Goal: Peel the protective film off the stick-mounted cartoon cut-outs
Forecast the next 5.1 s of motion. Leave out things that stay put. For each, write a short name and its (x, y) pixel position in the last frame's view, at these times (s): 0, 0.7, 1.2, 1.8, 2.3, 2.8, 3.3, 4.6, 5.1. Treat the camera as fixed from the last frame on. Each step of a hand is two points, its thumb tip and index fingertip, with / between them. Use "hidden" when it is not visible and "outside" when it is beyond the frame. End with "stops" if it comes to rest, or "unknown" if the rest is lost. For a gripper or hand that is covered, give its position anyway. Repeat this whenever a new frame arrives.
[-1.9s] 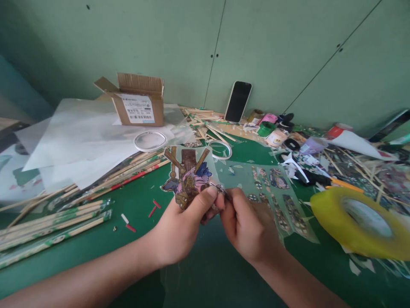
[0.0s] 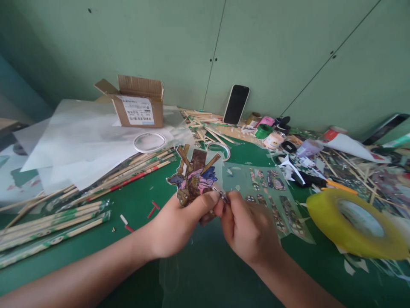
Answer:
laminated cartoon character cut-out: (194, 178) (193, 176) (198, 177) (199, 180) (203, 181) (204, 180) (201, 179) (204, 178) (199, 178)
small metal nail clipper: (225, 197) (229, 198) (226, 199) (225, 203) (224, 208) (223, 208) (222, 203) (221, 199) (242, 188)
left hand: (217, 191)/(212, 216) (215, 192)/(208, 220) (219, 195)/(209, 220) (221, 199)/(213, 223) (221, 196)/(207, 221) (220, 200)/(204, 220) (222, 195)/(207, 215) (212, 192)/(201, 217) (219, 192)/(215, 217)
right hand: (228, 201)/(222, 216) (230, 206)/(222, 220) (226, 206)/(214, 223) (226, 210)/(219, 229) (226, 212)/(227, 233) (223, 213)/(225, 232) (220, 209)/(226, 228) (219, 208)/(222, 224) (231, 194)/(225, 200)

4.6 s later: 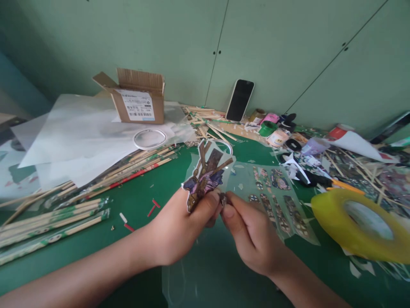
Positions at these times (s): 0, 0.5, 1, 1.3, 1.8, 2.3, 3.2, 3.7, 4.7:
small metal nail clipper: (224, 198) (247, 187) (247, 182) (235, 185) (231, 189) (230, 190) (229, 194) (229, 195) (229, 197)
left hand: (215, 191)/(204, 217) (222, 191)/(218, 217) (225, 190)/(218, 208) (229, 195)/(222, 209) (228, 191)/(218, 210) (223, 189)/(216, 209) (221, 185)/(210, 208) (226, 188)/(214, 211) (228, 192)/(216, 210)
right hand: (222, 208)/(225, 225) (235, 194)/(228, 200) (243, 188)/(236, 205) (234, 192)/(238, 209) (230, 196)/(233, 214) (231, 196)/(235, 214) (230, 199)/(224, 208) (230, 199)/(221, 198) (229, 204)/(222, 210)

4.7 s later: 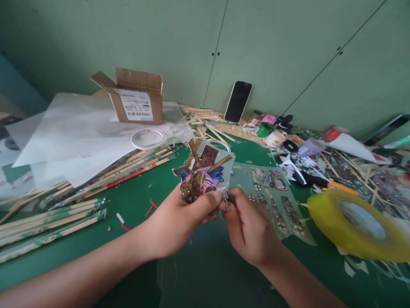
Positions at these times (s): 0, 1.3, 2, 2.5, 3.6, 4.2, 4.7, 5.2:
laminated cartoon character cut-out: (202, 175) (208, 175) (211, 175) (212, 175) (213, 177) (211, 176) (207, 176) (208, 177)
small metal nail clipper: (226, 198) (227, 201) (228, 205) (226, 205) (228, 205) (232, 199) (231, 198) (233, 194)
left hand: (226, 192)/(214, 210) (224, 196)/(218, 210) (222, 204)/(212, 215) (218, 206)/(210, 215) (222, 204)/(217, 215) (221, 192)/(211, 213) (220, 190)/(212, 219) (219, 183)/(214, 219)
right hand: (226, 204)/(219, 210) (226, 208)/(224, 219) (225, 213)/(221, 223) (227, 211)/(219, 219) (229, 208)/(220, 216) (227, 206)/(226, 218) (230, 204)/(222, 209) (233, 199)/(224, 205)

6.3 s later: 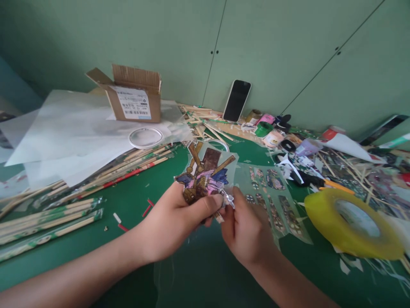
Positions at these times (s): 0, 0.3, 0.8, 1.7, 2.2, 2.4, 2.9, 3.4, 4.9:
laminated cartoon character cut-out: (205, 178) (206, 177) (205, 176) (207, 177) (206, 176) (203, 170) (202, 168) (203, 168) (209, 172)
small metal nail clipper: (229, 200) (229, 201) (224, 199) (229, 193) (231, 192) (236, 191) (223, 193) (223, 191) (232, 183)
left hand: (222, 195)/(207, 217) (221, 197)/(207, 216) (216, 198)/(205, 214) (216, 200)/(219, 216) (212, 199)/(209, 216) (212, 191)/(208, 208) (217, 186)/(215, 207) (216, 186)/(210, 207) (218, 191)/(214, 212)
right hand: (229, 202)/(216, 199) (227, 204)/(214, 199) (220, 202)/(221, 218) (225, 203)/(228, 215) (225, 201)/(231, 218) (227, 200)/(228, 212) (223, 201)/(219, 210) (221, 200)/(220, 211) (226, 192)/(224, 208)

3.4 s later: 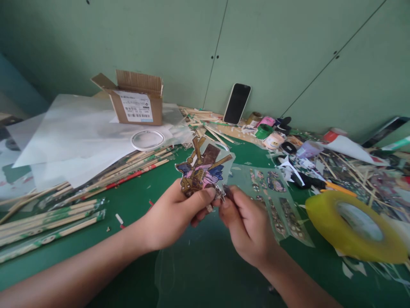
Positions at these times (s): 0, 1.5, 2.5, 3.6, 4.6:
laminated cartoon character cut-out: (203, 170) (209, 174) (205, 171) (208, 174) (210, 178)
small metal nail clipper: (223, 192) (232, 185) (221, 192) (223, 197) (225, 203)
left hand: (216, 188)/(210, 208) (218, 192)/(215, 214) (214, 185)/(209, 206) (215, 191)/(209, 215) (218, 199)/(209, 223)
right hand: (221, 202)/(220, 212) (226, 194)/(225, 210) (219, 198)/(218, 211) (219, 201)/(220, 216) (218, 209)/(221, 225)

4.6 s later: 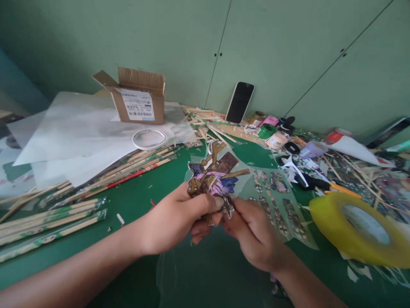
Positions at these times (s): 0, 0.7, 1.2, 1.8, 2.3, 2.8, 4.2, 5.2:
laminated cartoon character cut-out: (215, 178) (212, 178) (217, 177) (222, 198) (225, 203) (225, 208) (227, 214) (228, 214)
small metal nail clipper: (229, 204) (233, 202) (236, 198) hidden hidden hidden (232, 198) (233, 197)
left hand: (223, 200)/(213, 225) (227, 192)/(222, 225) (230, 204)/(214, 210) (234, 214)/(224, 199) (221, 195)/(216, 204) (232, 204)/(225, 212) (233, 206)/(222, 217) (233, 208)/(222, 221)
right hand: (222, 210)/(225, 226) (231, 205)/(226, 218) (228, 203)/(222, 211) (233, 210)/(216, 211) (228, 211)/(210, 200) (230, 216)/(208, 204) (226, 213)/(201, 197) (217, 215)/(201, 205)

